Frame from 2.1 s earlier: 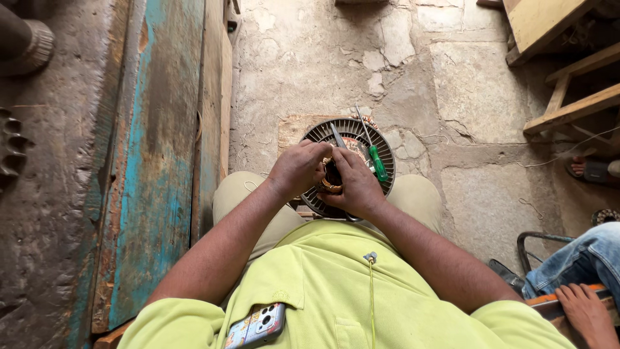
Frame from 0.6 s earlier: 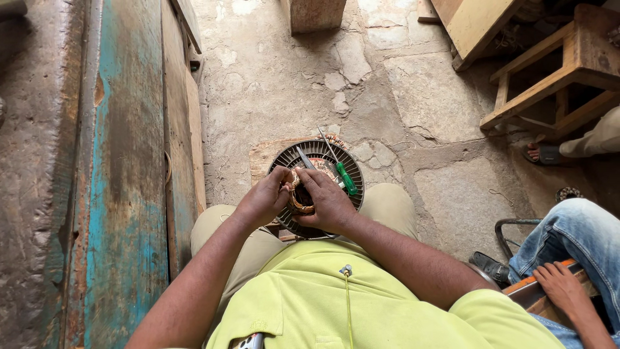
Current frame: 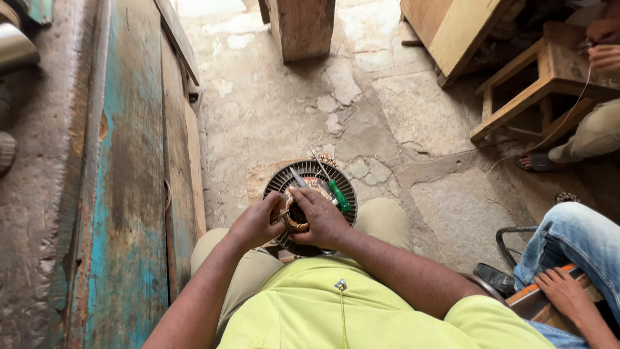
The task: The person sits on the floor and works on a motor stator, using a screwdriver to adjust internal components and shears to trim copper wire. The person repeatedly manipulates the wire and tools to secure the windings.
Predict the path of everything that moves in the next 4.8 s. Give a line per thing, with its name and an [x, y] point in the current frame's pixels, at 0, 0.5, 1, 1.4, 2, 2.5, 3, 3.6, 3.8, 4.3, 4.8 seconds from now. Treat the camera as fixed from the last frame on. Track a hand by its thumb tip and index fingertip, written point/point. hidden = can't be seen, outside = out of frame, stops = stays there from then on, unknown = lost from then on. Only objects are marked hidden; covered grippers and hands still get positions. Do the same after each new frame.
copper-wound motor stator: [298, 211] [298, 210] [290, 212] [293, 214] [291, 213] [290, 217] [283, 206] stops
white binding string: [286, 204] [176, 171] [217, 183] [245, 191] [279, 200] [266, 214] [271, 216] [279, 221] [279, 220] [274, 216] [267, 218]
left hand: [281, 223]/[278, 206] [139, 160]/[128, 158] [271, 201]/[273, 181] [277, 205]/[285, 185] [275, 206]/[279, 185] [260, 219]/[261, 193] [284, 240]/[262, 193] [295, 235]/[268, 191] [295, 233]/[269, 188] [285, 234]/[266, 192] [269, 225]/[264, 209]
right hand: [293, 238]/[292, 186] [290, 237]/[292, 184] [283, 239]/[284, 186] [284, 237]/[286, 191] [285, 238]/[285, 189] [292, 245]/[273, 196] [290, 212]/[286, 205] [283, 210]/[287, 207] [283, 208]/[287, 204] [287, 204]/[291, 202] [278, 221]/[280, 215]

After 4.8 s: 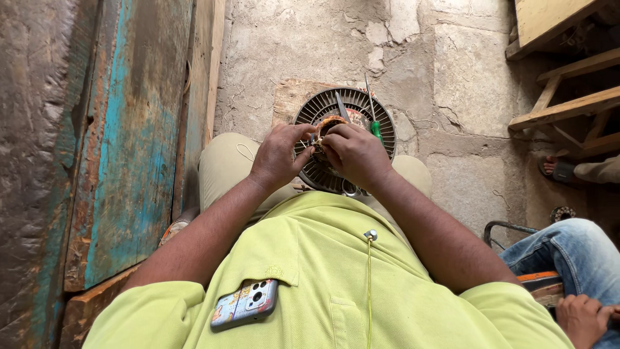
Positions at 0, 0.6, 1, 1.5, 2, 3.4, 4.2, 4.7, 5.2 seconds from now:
green-handled screwdriver: [374, 120] [374, 120] [374, 120] [374, 120] [374, 120] [374, 120] [387, 121] [380, 173] [375, 171]
white binding string: [316, 142] [303, 145] [301, 145] [302, 144] [301, 143] [304, 144] [303, 143] [325, 145] [325, 145]
left hand: [311, 150]/[313, 131] [295, 154]/[291, 134] [292, 153]/[289, 134] [293, 154]/[289, 135] [292, 154]/[290, 135] [292, 153]/[288, 136] [292, 152]/[289, 134] [343, 162]/[316, 111] [341, 159]/[317, 113]
right hand: [324, 148]/[328, 143] [324, 143]/[325, 136] [327, 150]/[330, 141] [321, 158]/[321, 138] [327, 147]/[332, 138] [368, 120]/[371, 118] [396, 132]/[391, 121] [405, 187]/[397, 172] [398, 185]/[389, 169]

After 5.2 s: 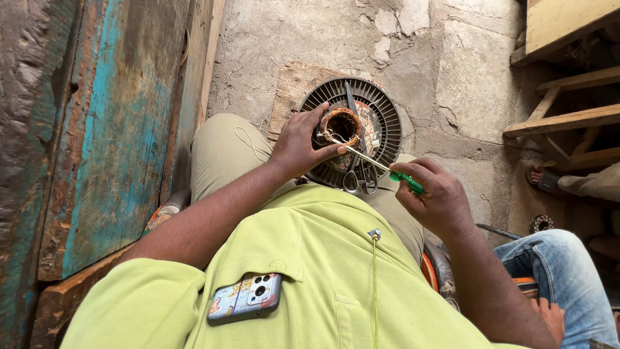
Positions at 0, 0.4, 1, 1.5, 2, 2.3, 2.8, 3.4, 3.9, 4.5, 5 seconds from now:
copper-wound motor stator: [340, 128] [339, 128] [339, 126] [339, 124] [336, 122] [337, 123] [335, 127] [337, 131] [336, 127] [328, 126] [327, 126]
green-handled screwdriver: [384, 168] [380, 169] [369, 173] [367, 175] [365, 174] [366, 177] [389, 166] [380, 138] [384, 134] stops
white binding string: [328, 135] [328, 135] [326, 131] [328, 129] [324, 130] [326, 129] [325, 133] [327, 137] [325, 127] [319, 118] [317, 123]
left hand: [345, 152]/[324, 101] [343, 152]/[324, 100] [319, 142]/[321, 115] [319, 136]/[326, 106] [320, 135]/[317, 114] [322, 134]/[316, 115] [319, 137]/[322, 112] [320, 140]/[320, 119] [315, 122]/[324, 107] [313, 124]/[317, 106] [315, 125]/[314, 112]
right hand: [401, 184]/[393, 166] [396, 187]/[389, 168] [382, 196]/[379, 178] [376, 197]/[374, 180] [369, 204]/[365, 183] [370, 201]/[368, 184] [390, 187]/[397, 172] [374, 156]/[381, 143] [343, 159]/[371, 111] [321, 152]/[333, 93] [320, 153]/[334, 93]

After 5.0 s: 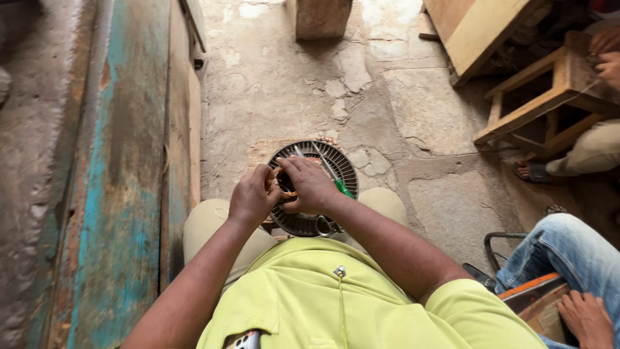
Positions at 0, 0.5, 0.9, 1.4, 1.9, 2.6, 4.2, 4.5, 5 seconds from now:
white binding string: [274, 184] [265, 182] [265, 188] [261, 196] [272, 183] [273, 180] [338, 169] [295, 178] [274, 186]
left hand: [273, 187]/[267, 177] [267, 186]/[266, 173] [264, 203]/[264, 186] [247, 203]/[250, 202] [274, 213]/[257, 170] [284, 205]/[264, 160] [279, 202]/[260, 165] [266, 187]/[259, 162] [267, 184]/[268, 168]
right hand: [285, 209]/[280, 157] [282, 207]/[276, 152] [281, 207]/[275, 152] [279, 207]/[274, 151] [285, 184]/[285, 178] [281, 178]/[285, 172] [520, 118]/[514, 117] [338, 181]/[337, 175] [278, 186]/[281, 178]

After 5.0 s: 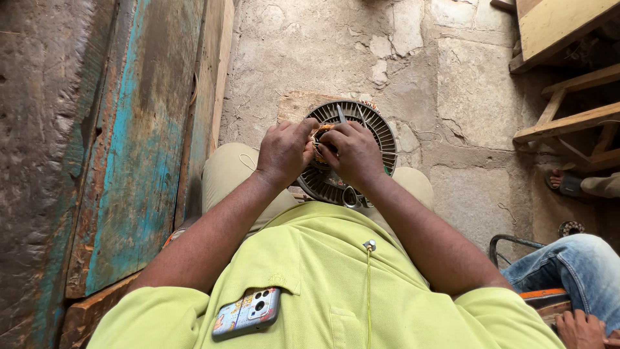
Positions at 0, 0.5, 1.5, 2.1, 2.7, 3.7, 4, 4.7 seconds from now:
white binding string: [316, 145] [320, 148] hidden [309, 139] [312, 141] [317, 150] [313, 144] [285, 126]
left hand: [308, 141]/[314, 124] [314, 145]/[311, 132] [315, 143]/[328, 128] [298, 140]/[302, 117] [306, 146]/[309, 130] [315, 167]/[314, 141] [313, 156]/[313, 136] [238, 110]/[227, 88]

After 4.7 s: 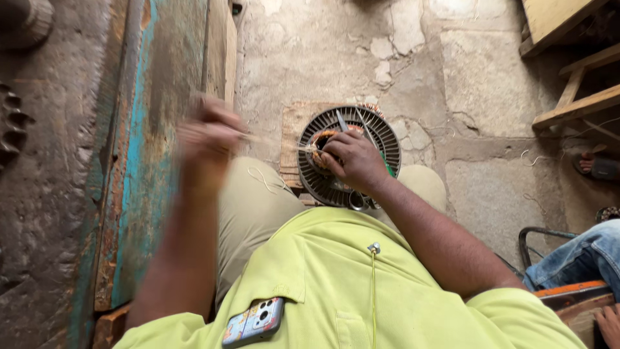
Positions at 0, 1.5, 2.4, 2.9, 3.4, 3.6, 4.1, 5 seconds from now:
white binding string: [276, 144] [320, 147] [390, 146] [444, 163] [551, 208] [507, 201] [427, 188] hidden
left hand: [230, 135]/[219, 117] [309, 163]/[305, 144] [300, 153]/[304, 142] [302, 153]/[299, 146] [306, 144]/[303, 140] [313, 145]/[309, 141] [306, 132]/[305, 123] [301, 137]/[303, 122]
right hand: [324, 158]/[327, 152] [336, 136]/[334, 135] [457, 133]/[454, 136] outside/[607, 189] [605, 168]/[603, 175] [540, 162]/[541, 165] [433, 181]/[432, 176] [419, 174]/[417, 173]

